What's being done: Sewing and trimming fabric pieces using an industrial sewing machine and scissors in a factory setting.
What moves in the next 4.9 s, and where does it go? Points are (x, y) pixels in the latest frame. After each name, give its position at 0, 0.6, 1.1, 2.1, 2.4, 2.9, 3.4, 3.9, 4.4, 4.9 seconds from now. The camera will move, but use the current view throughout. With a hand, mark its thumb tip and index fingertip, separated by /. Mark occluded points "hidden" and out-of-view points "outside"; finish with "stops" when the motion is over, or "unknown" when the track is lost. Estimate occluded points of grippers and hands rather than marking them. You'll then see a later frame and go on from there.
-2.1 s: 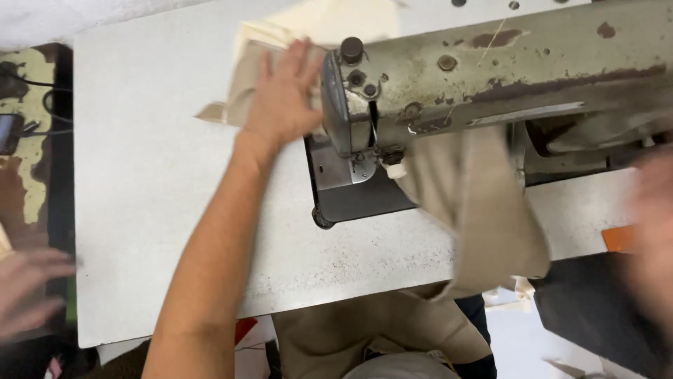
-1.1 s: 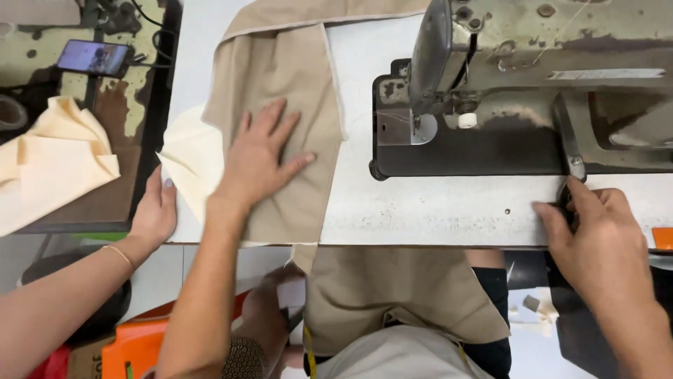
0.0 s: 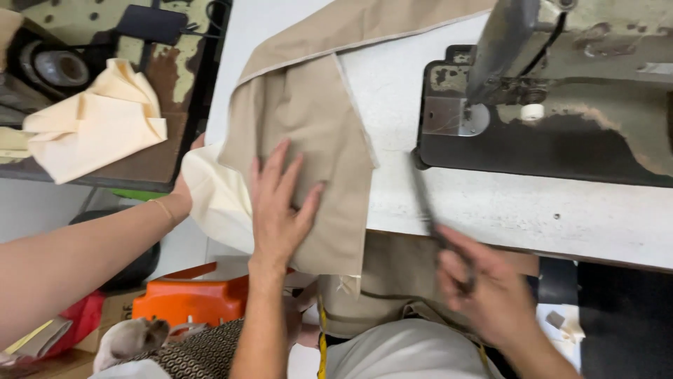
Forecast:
khaki trouser panel with cream pocket lining: (305, 158) (313, 155) (275, 23) (384, 191) (381, 151) (382, 151) (376, 145) (365, 137) (376, 134) (385, 136)
large metal tailor's scissors: (436, 232) (642, 186) stops
left hand: (316, 188)/(299, 157) (304, 192)/(278, 222) unknown
right hand: (449, 261)/(441, 224) (549, 227)/(547, 195) (379, 92)/(353, 79) (488, 201)/(499, 195) (523, 222)/(541, 217) (629, 157)/(661, 113) (508, 187)/(548, 162) (513, 186)/(482, 177) (524, 189)/(562, 168) (630, 157)/(639, 126)

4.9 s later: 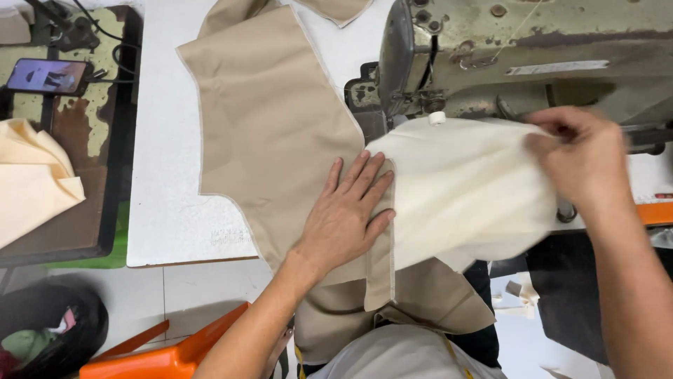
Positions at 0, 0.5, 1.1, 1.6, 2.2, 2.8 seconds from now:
khaki trouser panel with cream pocket lining: (316, 158) (321, 154) (317, 140) (325, 137) (322, 146) (327, 148)
left hand: (394, 211)/(391, 172) (392, 203)/(387, 160) (393, 176)/(383, 132) (401, 177)/(386, 132) (395, 196)/(388, 155) (403, 236)/(390, 175)
right hand: (523, 142)/(523, 115) (389, 213)/(391, 164) (392, 191)/(387, 137) (589, 155)/(595, 138) (401, 224)/(397, 181) (424, 263)/(400, 230)

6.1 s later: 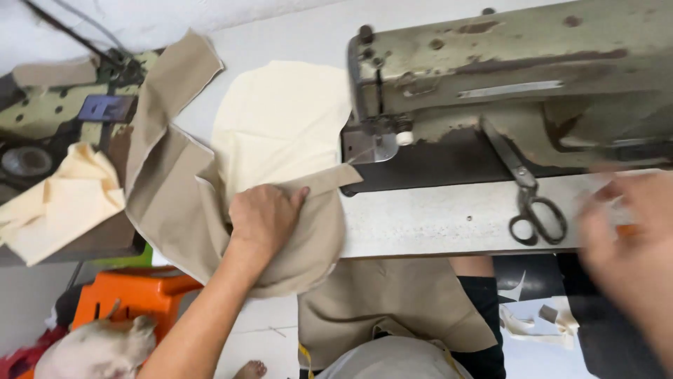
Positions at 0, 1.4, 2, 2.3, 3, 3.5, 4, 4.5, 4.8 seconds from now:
khaki trouser panel with cream pocket lining: (252, 195) (226, 235) (194, 218) (202, 220) (461, 225) (467, 208) (452, 207) (452, 207) (461, 198)
large metal tailor's scissors: (525, 182) (357, 253) (489, 194) (528, 161) (567, 214) stops
left hand: (308, 189)/(271, 202) (309, 228)/(288, 184) (234, 190)/(221, 156) (250, 186)/(230, 155) (383, 237)/(369, 193) (371, 166)/(355, 130) (313, 202)/(298, 171) unknown
right hand: (553, 213)/(565, 181) (373, 291)/(366, 253) (506, 236)/(510, 196) (497, 227)/(500, 202) (599, 155)/(604, 114) (400, 199)/(419, 149) (546, 215)/(547, 195) outside (444, 308)/(443, 311)

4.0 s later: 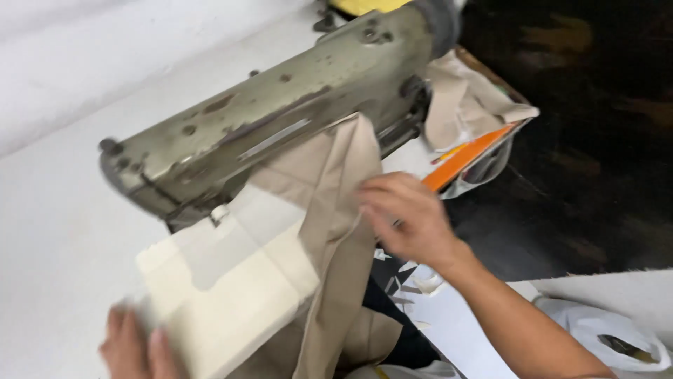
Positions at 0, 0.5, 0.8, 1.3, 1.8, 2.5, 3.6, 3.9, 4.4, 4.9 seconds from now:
khaki trouser panel with cream pocket lining: (305, 242) (305, 242) (308, 231) (309, 231) (311, 232) (329, 216) (341, 224) stops
small curved khaki pocket facing: hidden hidden hidden hidden (269, 362) (189, 288) (220, 304) stops
right hand: (365, 213)/(357, 198) (450, 134)/(454, 136) (327, 341)/(328, 345) outside outside (214, 277)/(201, 262) (245, 297)/(223, 270) (244, 297)/(223, 272) (240, 300)/(216, 271) (243, 299)/(216, 265)

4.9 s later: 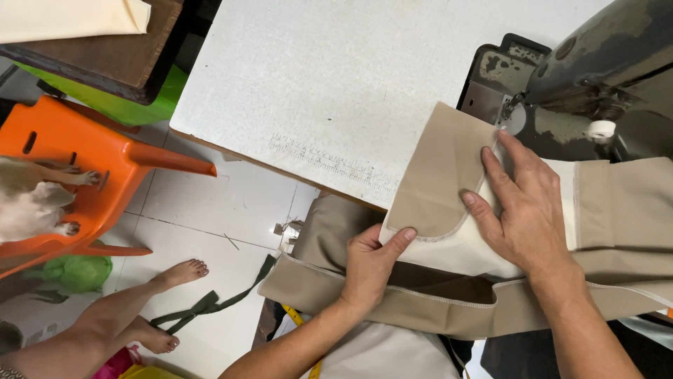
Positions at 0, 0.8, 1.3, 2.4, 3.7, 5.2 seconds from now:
khaki trouser panel with cream pocket lining: (578, 232) (603, 228) (598, 212) (597, 217) (566, 227) (607, 214)
small curved khaki pocket facing: (442, 174) (444, 172) (451, 170) (452, 170) (440, 168) (453, 153)
left hand: (412, 233)/(412, 229) (463, 116)/(454, 125) (460, 118)/(447, 125) (457, 137)/(439, 114) (403, 229)/(405, 224) (488, 174)/(506, 128)
right hand: (468, 194)/(486, 149) (471, 193)/(496, 148) (475, 192)/(501, 144) (472, 202)/(497, 153) (455, 211)/(484, 158) (478, 191)/(495, 137)

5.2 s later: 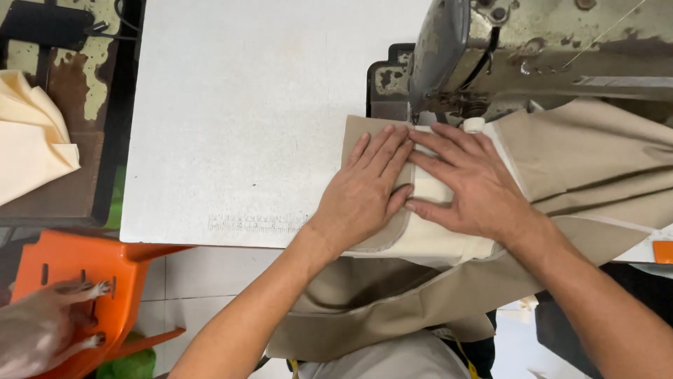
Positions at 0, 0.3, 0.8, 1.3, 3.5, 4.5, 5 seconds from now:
khaki trouser panel with cream pocket lining: (531, 195) (532, 190) (526, 197) (524, 204) (491, 202) (517, 216) (514, 230)
small curved khaki pocket facing: (373, 179) (378, 174) (378, 170) (375, 164) (374, 155) (386, 131) (377, 170)
left hand: (414, 187)/(411, 140) (418, 188)/(414, 140) (416, 187)/(411, 141) (411, 203)/(407, 147) (408, 206)/(396, 139) (429, 159)/(404, 106) (431, 212)/(395, 147)

